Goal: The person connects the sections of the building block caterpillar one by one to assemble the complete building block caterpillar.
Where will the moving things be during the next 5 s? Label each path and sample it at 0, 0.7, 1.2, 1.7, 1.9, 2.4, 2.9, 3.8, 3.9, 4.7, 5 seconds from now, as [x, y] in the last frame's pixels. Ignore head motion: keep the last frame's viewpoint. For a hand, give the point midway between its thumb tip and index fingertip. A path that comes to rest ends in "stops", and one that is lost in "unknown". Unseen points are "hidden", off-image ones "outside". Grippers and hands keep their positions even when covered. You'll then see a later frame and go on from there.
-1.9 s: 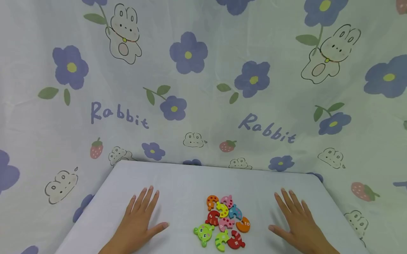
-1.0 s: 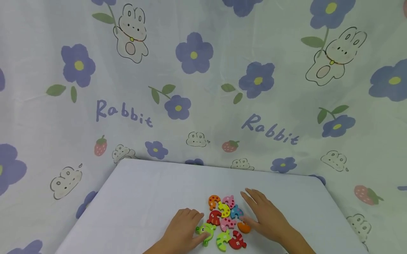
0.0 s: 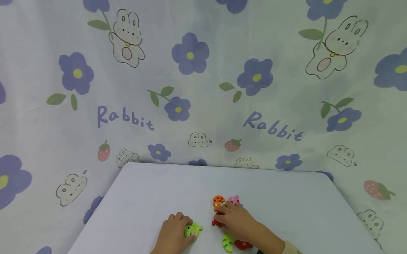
green caterpillar head block: [192, 230] [188, 232] [187, 232] [187, 232] [187, 232] [187, 232] [186, 232] [184, 231] [184, 228] stops
red number 2 block: [218, 221] [212, 230] [209, 234] [202, 230] [201, 229] [200, 230] [199, 230] [197, 230] [197, 227] stops
left hand: [191, 235] [186, 237] [186, 235] [185, 235] [186, 234] [186, 235] [184, 235] [183, 233] [181, 232] stops
right hand: [214, 230] [211, 242] [202, 241] [194, 237] [192, 236] [191, 236] [191, 237] [194, 237] [199, 231] [213, 211] [212, 207]

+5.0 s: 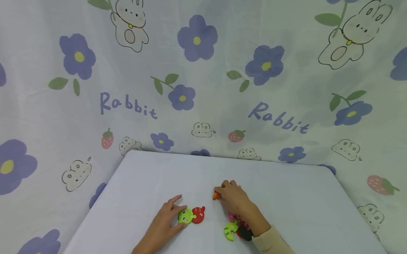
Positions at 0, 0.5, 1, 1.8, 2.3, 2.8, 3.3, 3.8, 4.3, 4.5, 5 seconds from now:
green caterpillar head block: [186, 216] [182, 211] [180, 211] [179, 211] [179, 207] stops
red number 2 block: [198, 215] [193, 213] [190, 215] [187, 218] [187, 218] [187, 217] [187, 218] stops
orange dotted number 3 block: [218, 193] [214, 200] [214, 212] [209, 221] [209, 220] [207, 218] [200, 216] [197, 216] [197, 217] [197, 217] [195, 221]
left hand: [183, 220] [175, 215] [173, 213] [173, 212] [170, 210] stops
right hand: [214, 198] [213, 207] [211, 219] [204, 229] [204, 228] [202, 225] [194, 222] [193, 222] [193, 223] [193, 223] [196, 231]

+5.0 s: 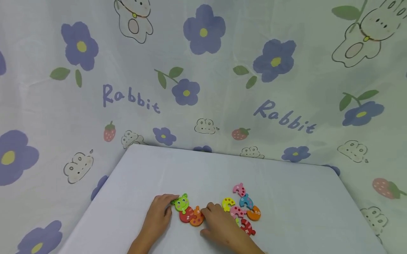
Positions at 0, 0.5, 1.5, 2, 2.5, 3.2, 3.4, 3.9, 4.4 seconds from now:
left hand: [169, 204] [181, 210] stops
right hand: [197, 228] [200, 235] [234, 210] [225, 232] [223, 236] [238, 197] [238, 194] [235, 196] [230, 195]

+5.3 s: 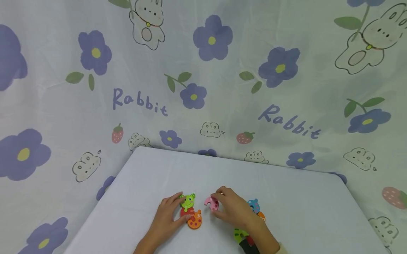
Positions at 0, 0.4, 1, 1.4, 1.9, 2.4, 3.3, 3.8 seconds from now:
pink dotted number 4 block: [212, 203] [202, 209] stops
green striped block: [240, 234] [240, 234] hidden hidden hidden [240, 232] [230, 227] [228, 226]
right hand: [207, 209] [197, 214] [195, 216] [196, 218] [213, 221] [234, 238] [223, 234] [223, 233]

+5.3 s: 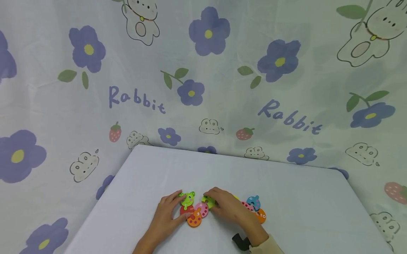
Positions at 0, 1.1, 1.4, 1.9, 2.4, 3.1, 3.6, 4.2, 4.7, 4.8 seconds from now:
right hand: [203, 204] [211, 217] [219, 209] [237, 205] [248, 197] [254, 203] [253, 204] [249, 204] stops

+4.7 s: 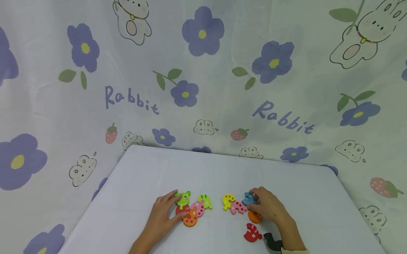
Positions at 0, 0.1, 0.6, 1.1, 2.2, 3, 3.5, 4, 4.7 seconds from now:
blue block: [249, 199] [249, 199] [248, 198] [247, 199] [234, 201] [212, 206] stops
right hand: [245, 203] [245, 203] [245, 201] [244, 202] [229, 205] [209, 210] [209, 211] [221, 204] [226, 205]

